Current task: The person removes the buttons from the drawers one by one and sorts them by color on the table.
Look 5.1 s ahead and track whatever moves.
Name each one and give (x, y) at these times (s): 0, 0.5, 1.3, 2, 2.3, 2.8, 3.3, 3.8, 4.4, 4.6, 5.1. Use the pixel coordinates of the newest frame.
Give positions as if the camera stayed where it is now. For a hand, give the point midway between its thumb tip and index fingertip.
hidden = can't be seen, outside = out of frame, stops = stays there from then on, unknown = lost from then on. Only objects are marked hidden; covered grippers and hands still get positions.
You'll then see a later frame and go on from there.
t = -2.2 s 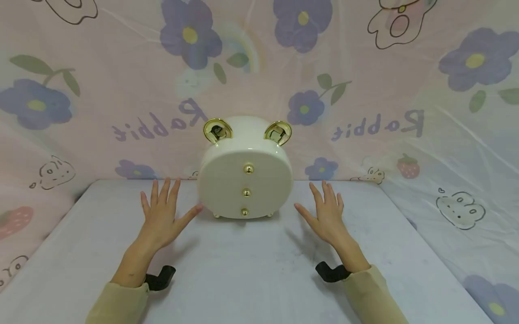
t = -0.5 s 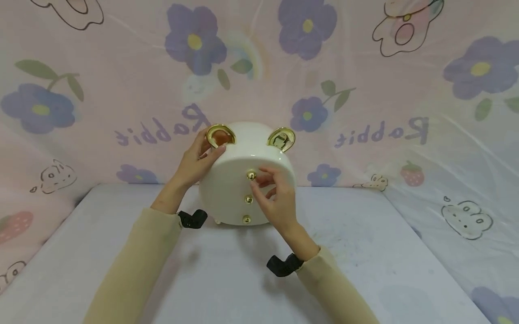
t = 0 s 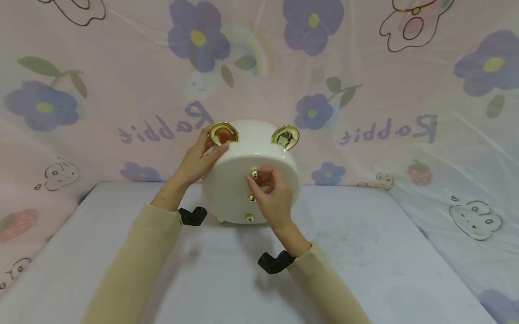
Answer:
cream arched drawer with gold knob: (251, 171) (252, 175) (255, 196) stops
green button with white base: hidden (277, 180) (277, 180) (277, 180) (277, 180) (279, 181) (278, 181) (292, 172) (322, 169) (323, 171) (317, 184)
right hand: (254, 176) (254, 184) (257, 211) (291, 189) (292, 170) (282, 181) (287, 183) (302, 169) (331, 166) (331, 168) (321, 180)

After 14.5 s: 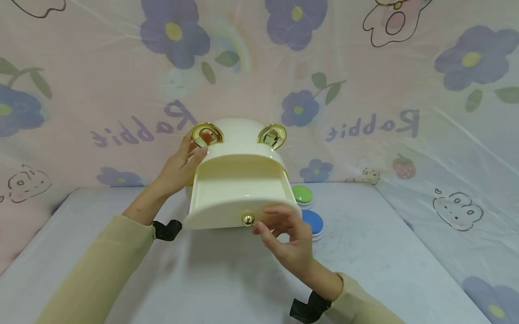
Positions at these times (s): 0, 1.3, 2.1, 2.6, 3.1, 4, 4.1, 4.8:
cream arched drawer with gold knob: (244, 203) (237, 180) (237, 170) stops
cream rectangular drawer with gold knob: hidden (230, 199) (230, 199) (230, 199) (234, 197) (236, 204) (236, 206) (240, 219)
right hand: (264, 221) (242, 193) (241, 179) (244, 195) (238, 202) (238, 215) (239, 219) (244, 233)

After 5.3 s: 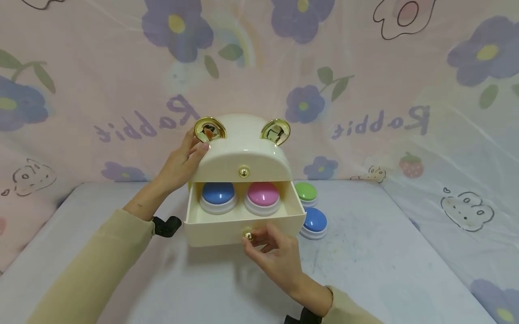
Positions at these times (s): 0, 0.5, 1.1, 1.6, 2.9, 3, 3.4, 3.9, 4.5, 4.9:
pink button with white base: (263, 197) (263, 197) (263, 197) (258, 203) (249, 213) (248, 212) (254, 205) (276, 199) (323, 200) (339, 216)
right hand: (249, 242) (249, 252) (267, 228) (261, 207) (247, 214) (247, 213) (258, 206) (283, 198) (330, 199) (341, 216)

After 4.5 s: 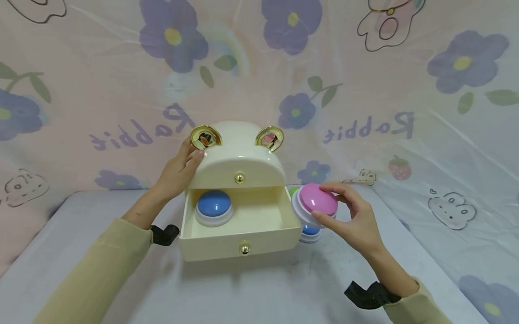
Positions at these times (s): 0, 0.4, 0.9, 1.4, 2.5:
pink button with white base: (315, 203) (330, 218) (325, 237) (317, 259) (316, 263)
right hand: (322, 202) (333, 218) (327, 237) (317, 256) (316, 215)

